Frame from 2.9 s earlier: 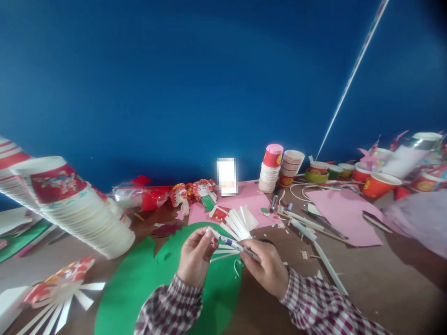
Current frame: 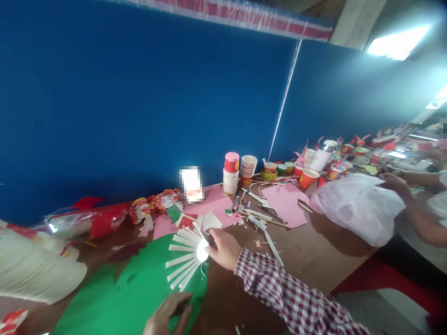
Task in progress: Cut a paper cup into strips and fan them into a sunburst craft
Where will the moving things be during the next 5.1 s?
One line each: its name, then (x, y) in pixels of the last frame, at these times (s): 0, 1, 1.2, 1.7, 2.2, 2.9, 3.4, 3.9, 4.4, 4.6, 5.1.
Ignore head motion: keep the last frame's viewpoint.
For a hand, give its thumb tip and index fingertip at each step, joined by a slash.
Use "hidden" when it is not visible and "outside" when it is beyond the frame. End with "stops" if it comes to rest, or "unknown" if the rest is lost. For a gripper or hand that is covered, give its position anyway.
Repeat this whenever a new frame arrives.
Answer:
white paper cup sunburst: (194, 253) (190, 249) (190, 249) (190, 249) (199, 266) (200, 278) (193, 283) stops
thin wooden stick: (266, 218) (254, 213) (251, 205) (191, 220) (202, 231) (203, 241) (199, 242) (198, 239) (198, 233) (198, 234) (195, 239)
right hand: (210, 247)/(207, 236) (263, 215)/(265, 218) (260, 213)/(261, 214) (191, 232)/(193, 226) (196, 238)/(205, 242) (197, 247)/(202, 249) (193, 248)/(192, 249) (196, 241)/(196, 243) (206, 233)/(200, 229) (205, 235)/(200, 232) (202, 239)/(195, 237)

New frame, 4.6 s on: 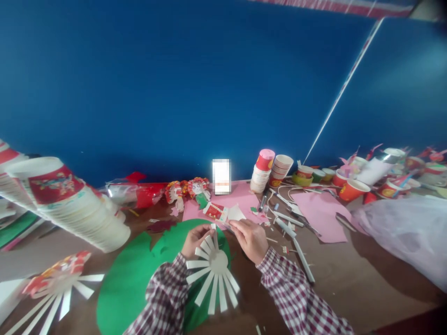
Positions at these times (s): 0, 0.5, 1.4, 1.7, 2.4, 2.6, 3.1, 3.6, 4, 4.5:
thin wooden stick: (228, 225) (225, 229) (235, 222) (242, 223) (235, 225) (242, 222) (265, 242) stops
right hand: (234, 228)/(229, 224) (231, 231)/(223, 227) (239, 226)/(232, 220) (245, 223)/(240, 221) (240, 226)/(233, 221) (245, 224)/(239, 220) (280, 237)/(274, 229) (293, 230)/(288, 224) (264, 242)/(262, 238) (263, 244)/(264, 241)

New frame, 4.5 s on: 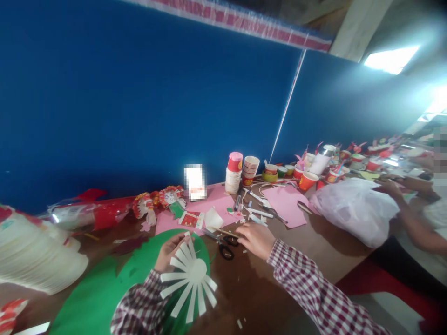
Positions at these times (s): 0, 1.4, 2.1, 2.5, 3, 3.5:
white paper cup sunburst: (194, 275) (195, 276) (194, 284) (193, 285) stops
thin wooden stick: (237, 236) (222, 231) (216, 232) stops
black-handled scissors: (223, 243) (223, 243) (229, 252) (214, 253) (211, 251) (210, 251)
red and white paper cup scrap: (191, 221) (196, 219) (189, 234) stops
left hand: (190, 237)/(191, 232) (191, 239)/(191, 237) (196, 244)/(196, 246) (197, 245)/(196, 248) (197, 246)/(197, 250) (196, 246)/(197, 252)
right hand: (239, 240)/(239, 238) (235, 247)/(235, 247) (229, 265)/(228, 247) (218, 265)/(219, 255) (216, 263)/(217, 254) (215, 263)/(219, 256)

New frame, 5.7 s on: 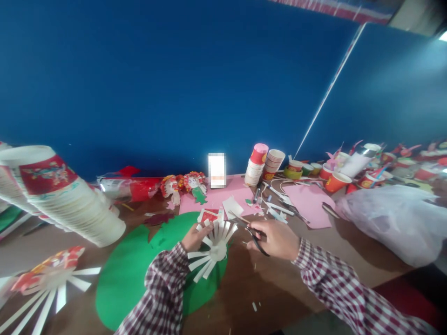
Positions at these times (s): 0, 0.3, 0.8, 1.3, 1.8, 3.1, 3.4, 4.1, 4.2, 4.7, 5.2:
left hand: (214, 224)/(211, 233) (213, 230)/(212, 227) (211, 230)/(211, 229) (215, 228)/(214, 234) (218, 229)/(220, 234) (220, 229)/(220, 236) stops

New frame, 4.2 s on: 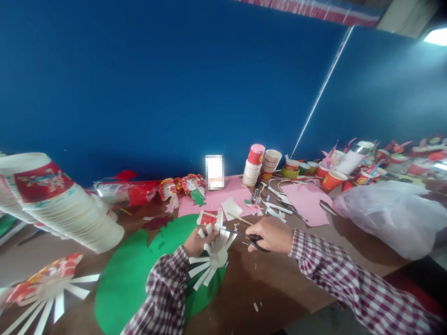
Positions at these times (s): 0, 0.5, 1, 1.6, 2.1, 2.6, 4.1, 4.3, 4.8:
black-handled scissors: (251, 240) (254, 239) (250, 241) (246, 237) (246, 239) (249, 241) (240, 234) stops

